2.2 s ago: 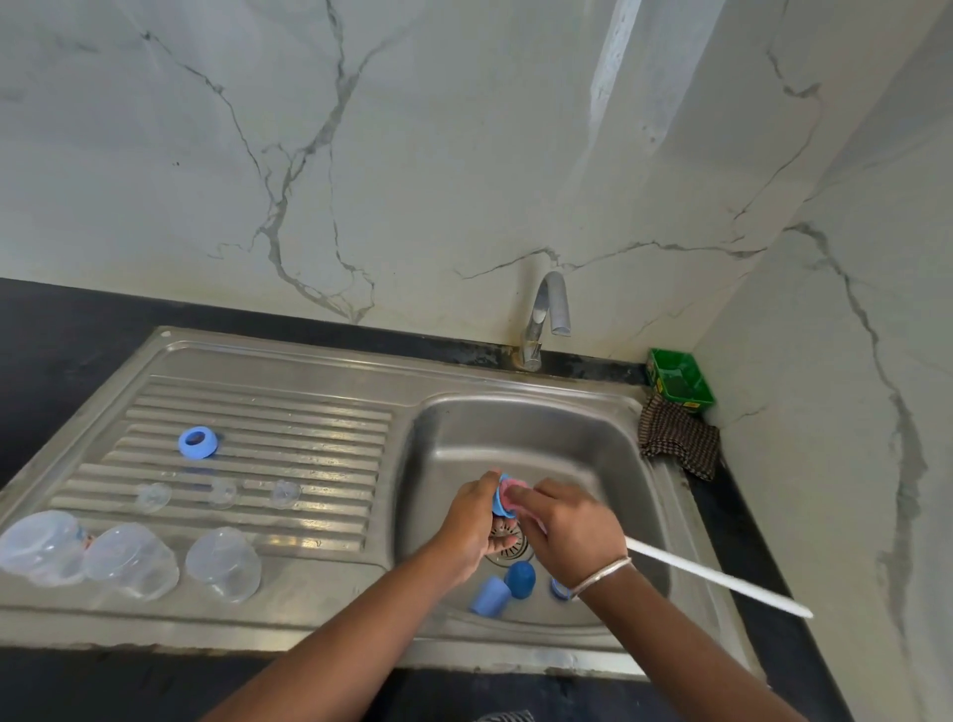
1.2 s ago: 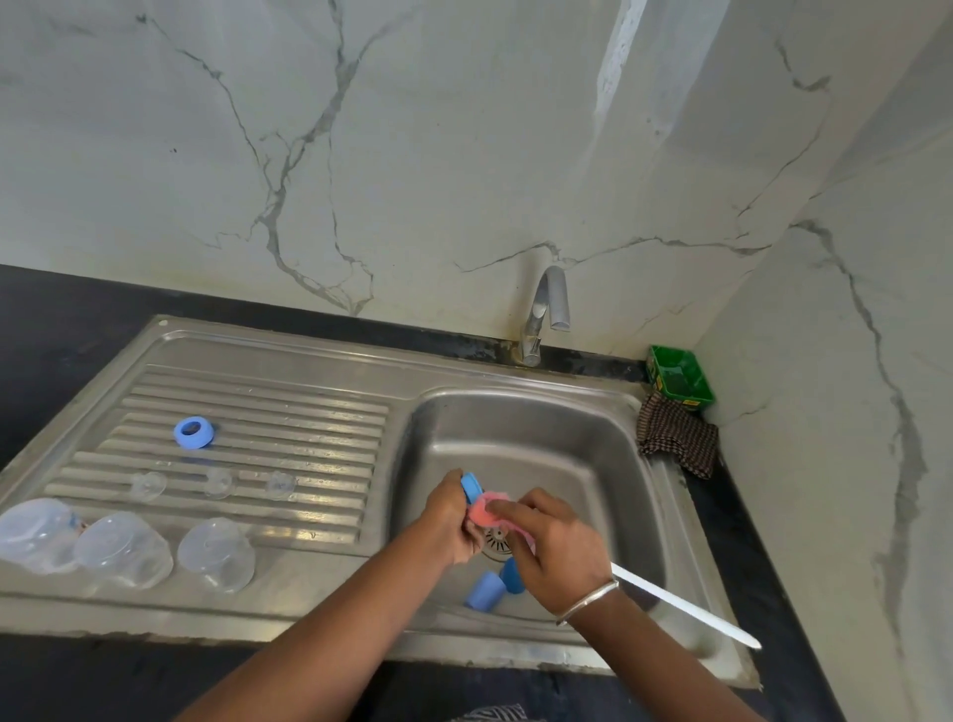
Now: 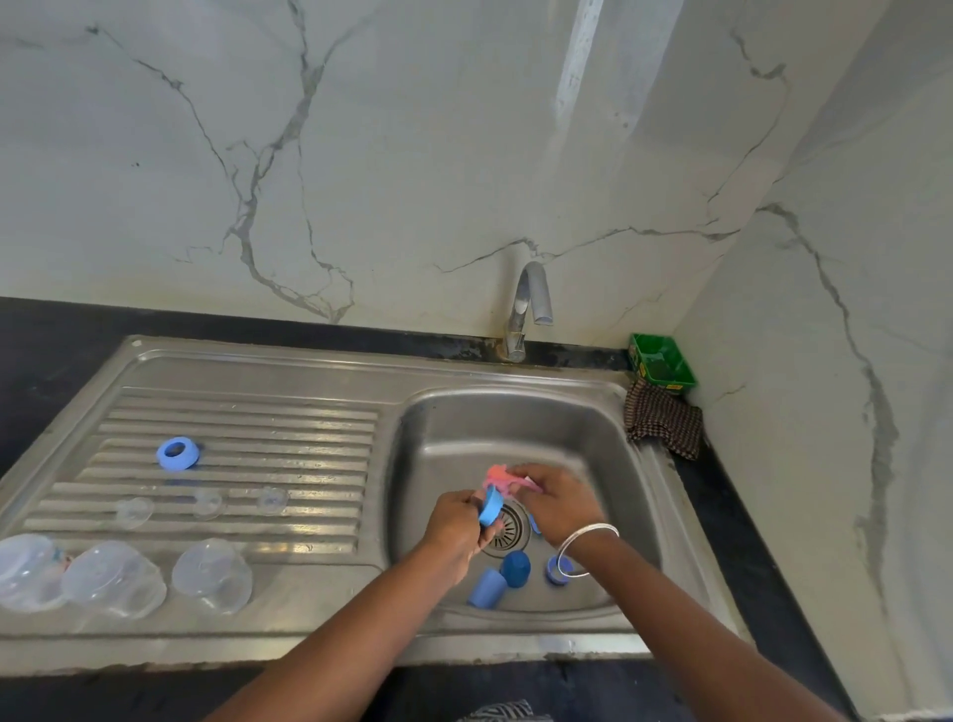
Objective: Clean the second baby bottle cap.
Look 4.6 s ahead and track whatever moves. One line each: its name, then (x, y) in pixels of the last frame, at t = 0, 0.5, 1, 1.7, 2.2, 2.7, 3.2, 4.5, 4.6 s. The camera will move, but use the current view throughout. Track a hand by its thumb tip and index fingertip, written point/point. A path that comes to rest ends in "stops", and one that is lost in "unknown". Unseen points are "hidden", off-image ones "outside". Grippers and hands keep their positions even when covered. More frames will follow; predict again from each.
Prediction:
sky-blue bottle cap ring: (490, 505) (474, 491) (471, 509) (481, 543) (484, 517) (487, 491) (518, 491) (527, 435) (525, 427)
pink sponge bottle brush with white handle: (514, 482) (501, 493) (509, 481) (616, 496) (631, 537) (634, 524) (586, 438) (729, 419) (704, 396)
left hand: (476, 500)/(496, 507) (470, 493)/(485, 493) (459, 478)/(484, 506) (469, 461)/(488, 528) (503, 455)/(493, 519) (477, 438)/(489, 507) (511, 435)/(518, 489) (518, 420)/(526, 428) (514, 415)/(526, 421)
right hand: (506, 486)/(499, 478) (505, 504)/(492, 476) (505, 493)/(502, 465) (504, 539)/(479, 526) (505, 521)/(505, 524) (497, 518)/(478, 504) (550, 462)/(546, 446) (632, 422)/(646, 390) (613, 415)/(622, 384)

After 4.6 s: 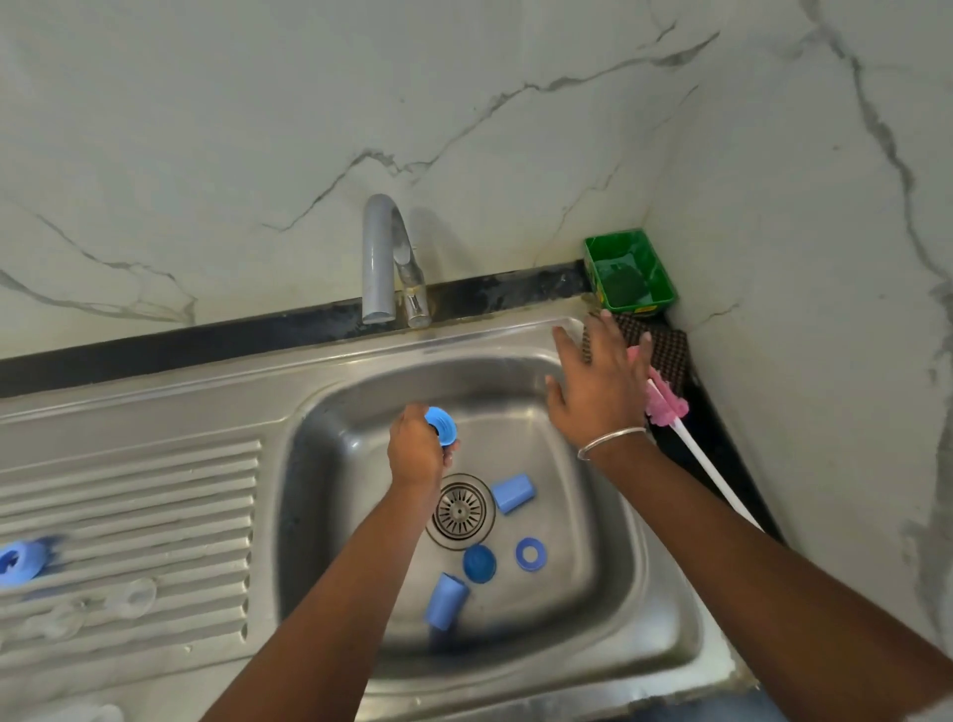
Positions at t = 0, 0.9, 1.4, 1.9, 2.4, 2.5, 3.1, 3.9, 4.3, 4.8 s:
sky-blue bottle cap ring: (439, 426) (427, 393) (424, 381) (428, 396) (415, 391) (427, 383) (423, 400) (400, 423) (408, 501) (405, 477)
left hand: (423, 413)/(439, 417) (416, 380)/(437, 384) (411, 369)/(432, 369) (404, 381)/(429, 389) (399, 402)/(415, 404) (417, 407)/(419, 398) (409, 391)/(425, 391) (416, 404)/(412, 395) (438, 518)/(396, 468) (329, 551)/(318, 519)
right hand: (557, 381)/(565, 333) (410, 299)/(404, 303) (412, 297)/(411, 312) (416, 405)/(421, 388) (419, 382)/(407, 390) (433, 374)/(418, 383) (431, 414)/(430, 386) (431, 314)/(424, 324) (401, 504)/(408, 494) (396, 468)/(411, 461)

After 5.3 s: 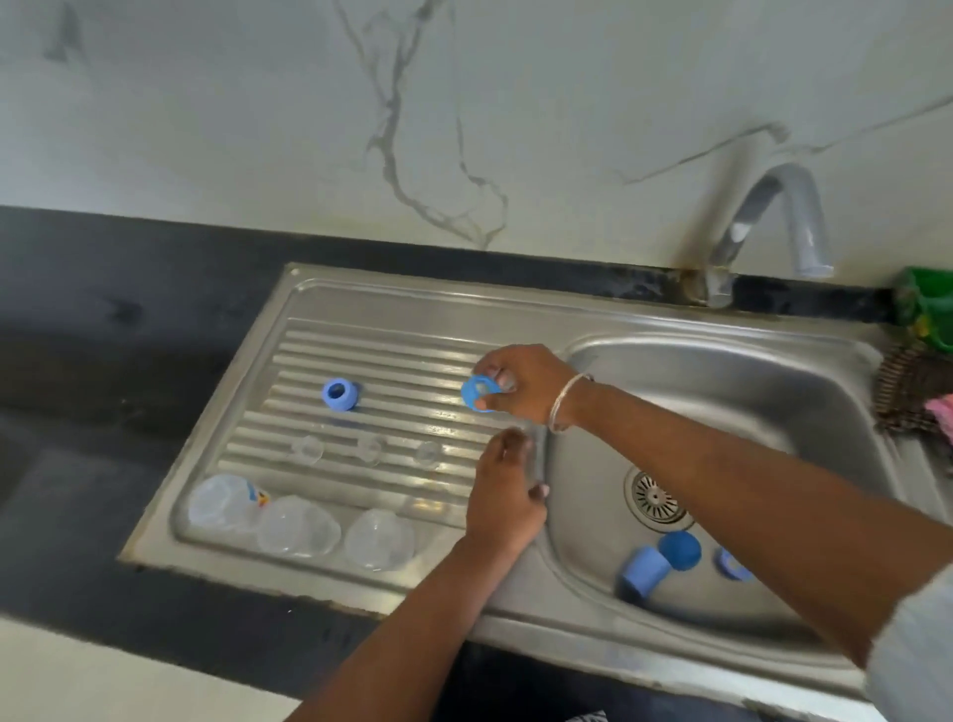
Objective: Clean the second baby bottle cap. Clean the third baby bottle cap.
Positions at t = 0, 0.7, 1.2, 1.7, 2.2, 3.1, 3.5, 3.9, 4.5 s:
sky-blue bottle cap ring: (479, 393) (403, 403) stops
periwinkle bottle cap ring: (731, 566) (731, 566) (731, 566) hidden hidden (704, 509) (688, 468) (691, 387) (715, 346)
chrome faucet handle: (718, 284) (718, 284) (718, 284) (718, 284) (718, 284) (718, 284) (718, 284) (729, 287) (747, 291)
left hand: (542, 486)/(531, 443) (542, 483)/(530, 445) (551, 490)/(544, 435) (546, 487)/(546, 435) (544, 485)/(550, 441) (543, 486)/(559, 441) (693, 437)/(697, 470) (732, 394)/(705, 387) (739, 356)/(730, 329)
right hand: (478, 407)/(479, 380) (399, 395)/(406, 359) (677, 493)/(676, 493) (684, 523)/(679, 513) (690, 544)/(684, 532) (712, 513)/(697, 494) (684, 469)/(693, 444) (733, 395)/(731, 369) (752, 278)/(751, 296)

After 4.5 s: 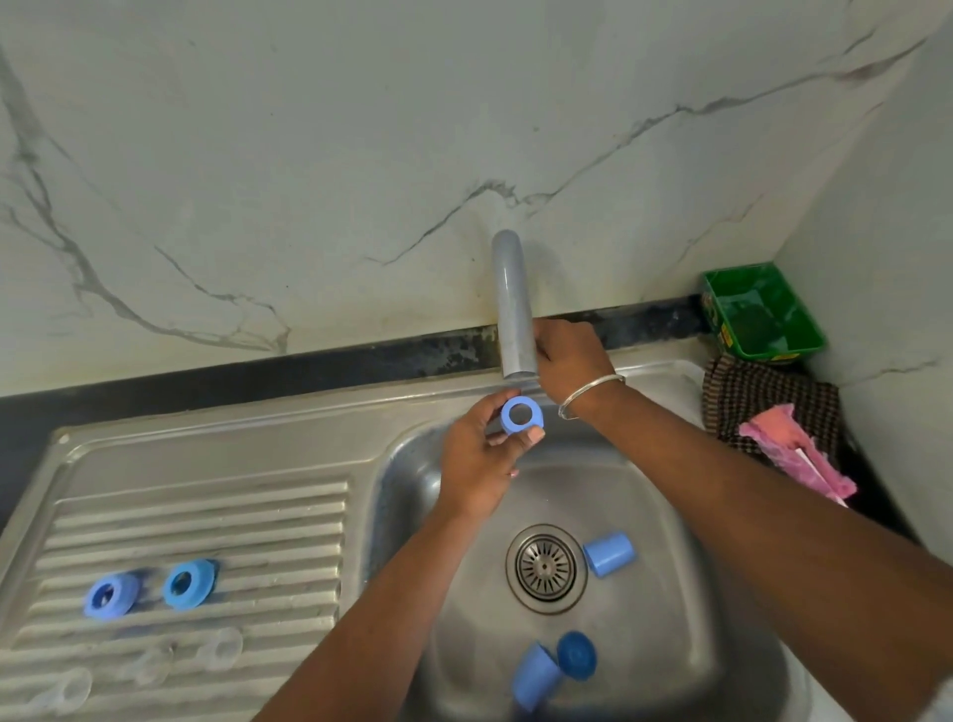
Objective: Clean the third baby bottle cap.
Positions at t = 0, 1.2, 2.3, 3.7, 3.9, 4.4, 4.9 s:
periwinkle bottle cap ring: (521, 415) (536, 444) (536, 448) (562, 591) (533, 606) (498, 680) outside
pink sponge bottle brush with white handle: (812, 467) (812, 467) (812, 467) (684, 465) (599, 557) (537, 597) (707, 638)
chrome faucet handle: (538, 345) (525, 347) (522, 339) (514, 346) stops
left hand: (537, 428)/(523, 398) (519, 411)/(543, 438) (542, 425)/(538, 436) (533, 540)/(551, 601) (509, 551)/(532, 612) (485, 590)/(520, 636) (474, 627)/(503, 665)
right hand: (525, 341)/(527, 362) (527, 344)/(527, 343) (524, 334)/(533, 366) (705, 497)/(683, 460) (588, 581)/(566, 528) (501, 630)/(498, 621) (510, 671)/(485, 678)

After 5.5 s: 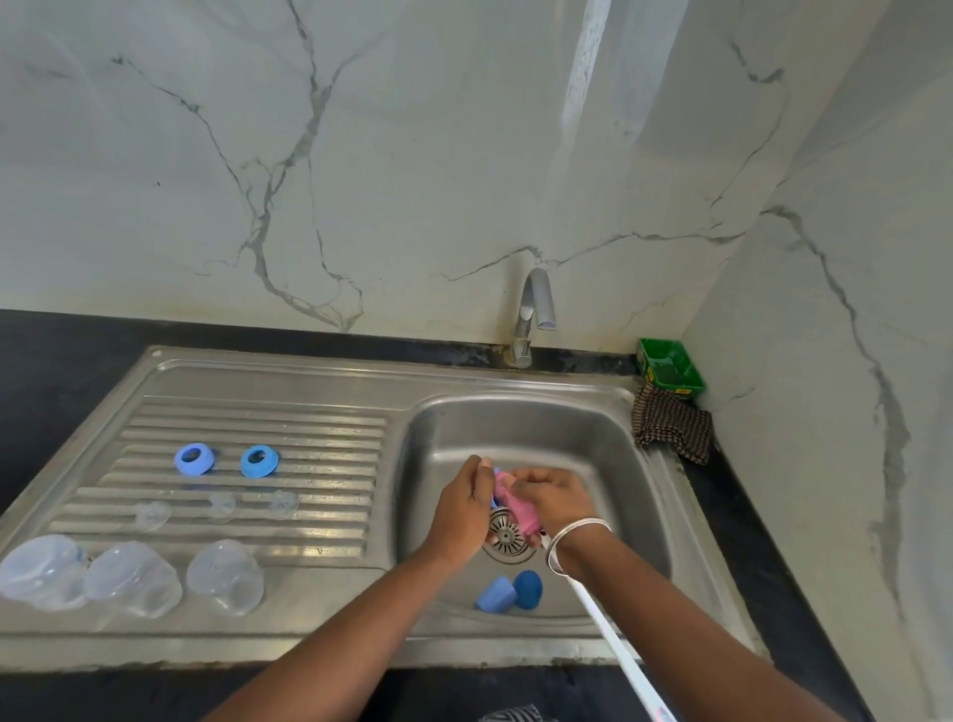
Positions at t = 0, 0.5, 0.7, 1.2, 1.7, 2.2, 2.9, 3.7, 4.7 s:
periwinkle bottle cap ring: (496, 488) (498, 505) (492, 501) (480, 507) (475, 519) (474, 503) (489, 511) (465, 520) (464, 536)
pink sponge bottle brush with white handle: (554, 555) (625, 517) (618, 565) (498, 482) (605, 563) (620, 577) (510, 499) (487, 512) (631, 576)
left hand: (485, 461)/(497, 484) (483, 471)/(506, 501) (484, 466)/(504, 496) (469, 471)/(491, 513) (489, 492)/(492, 509) (475, 482)/(497, 506) (482, 507)/(500, 513) (452, 479)/(472, 515) (491, 505)/(488, 529)
right hand: (505, 481)/(498, 487) (520, 498)/(503, 489) (498, 506)/(488, 506) (498, 487)/(482, 461) (492, 528)/(473, 505) (511, 544)/(489, 520) (485, 470)/(486, 488) (469, 495)/(467, 504) (504, 534)/(486, 515)

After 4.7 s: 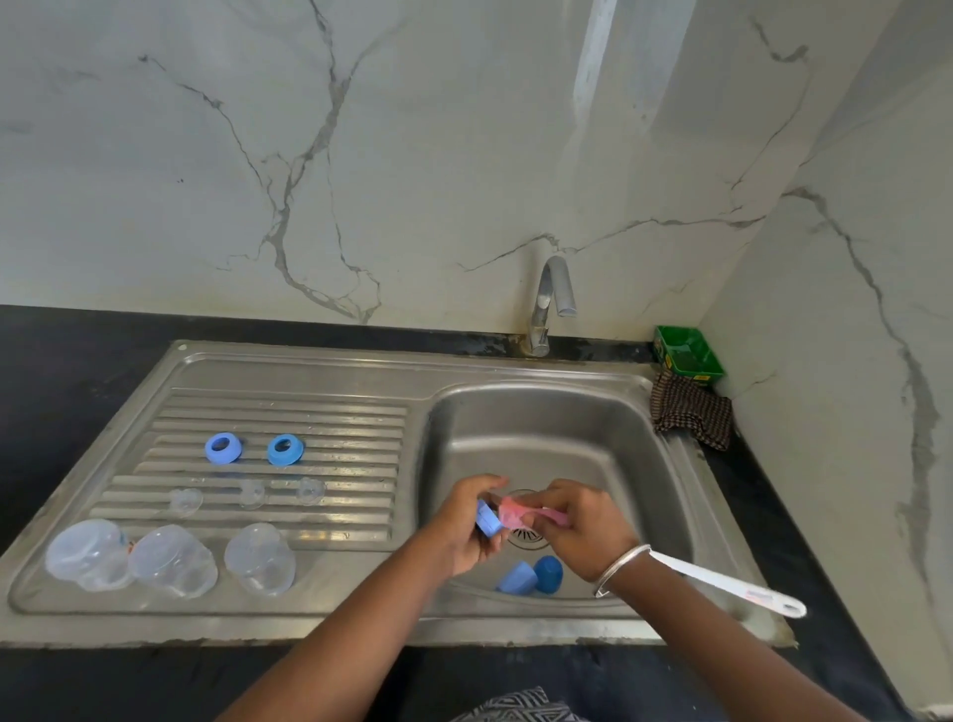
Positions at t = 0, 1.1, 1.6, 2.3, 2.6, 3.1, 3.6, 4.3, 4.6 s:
periwinkle bottle cap ring: (487, 518) (559, 483) (568, 466) (595, 459) (575, 425) (540, 391) (539, 389) (540, 380) (548, 393)
pink sponge bottle brush with white handle: (654, 555) (688, 502) (623, 456) (706, 413) (737, 455) stops
left hand: (512, 488)/(510, 511) (556, 471)/(581, 480) (561, 453)/(582, 472) (605, 453)/(597, 466) (599, 423)/(573, 431) (553, 408)/(542, 386) (552, 406)/(542, 382) (540, 379)/(548, 380) (542, 380)/(557, 394)
right hand: (526, 516)/(508, 498) (591, 471)/(571, 459) (620, 457)/(601, 436) (706, 437)/(721, 412) (670, 410)/(678, 389) (550, 328)/(546, 323) stops

